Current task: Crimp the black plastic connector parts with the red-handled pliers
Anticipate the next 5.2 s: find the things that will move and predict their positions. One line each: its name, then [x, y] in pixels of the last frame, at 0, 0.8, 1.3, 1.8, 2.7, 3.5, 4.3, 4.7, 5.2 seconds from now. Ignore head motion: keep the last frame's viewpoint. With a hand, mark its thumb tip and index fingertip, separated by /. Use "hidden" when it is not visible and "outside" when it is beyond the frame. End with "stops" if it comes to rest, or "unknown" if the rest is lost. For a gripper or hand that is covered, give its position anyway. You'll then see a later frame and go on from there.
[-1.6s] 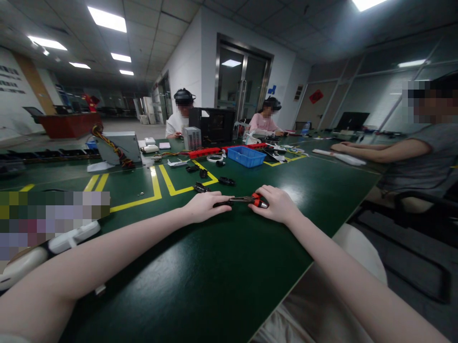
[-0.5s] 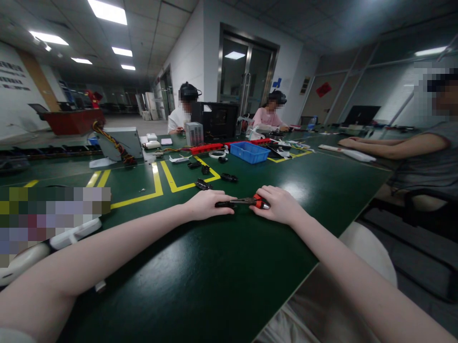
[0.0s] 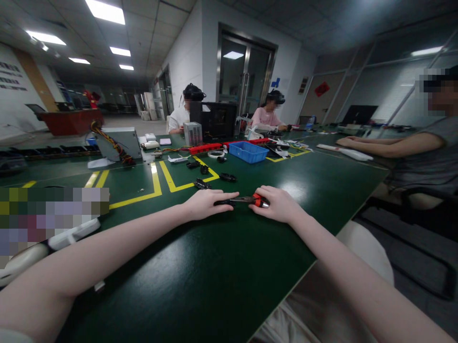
left hand: [231, 208]/[240, 193] [232, 210]/[236, 195] [233, 212]/[238, 198] [232, 212]/[239, 201] [232, 213]/[239, 193] [232, 214]/[238, 198] stops

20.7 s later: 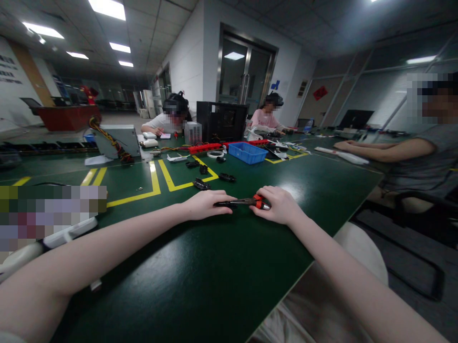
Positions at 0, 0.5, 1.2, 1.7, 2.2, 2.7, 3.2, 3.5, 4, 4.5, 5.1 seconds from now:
left hand: [231, 212]/[239, 200] [232, 211]/[239, 201] [232, 211]/[239, 200] [231, 213]/[238, 200] [232, 211]/[239, 201] [231, 212]/[239, 200] [232, 212]/[238, 202] [231, 213]/[234, 205] [228, 210]/[238, 209] [230, 220]/[231, 212] [230, 221]/[229, 212]

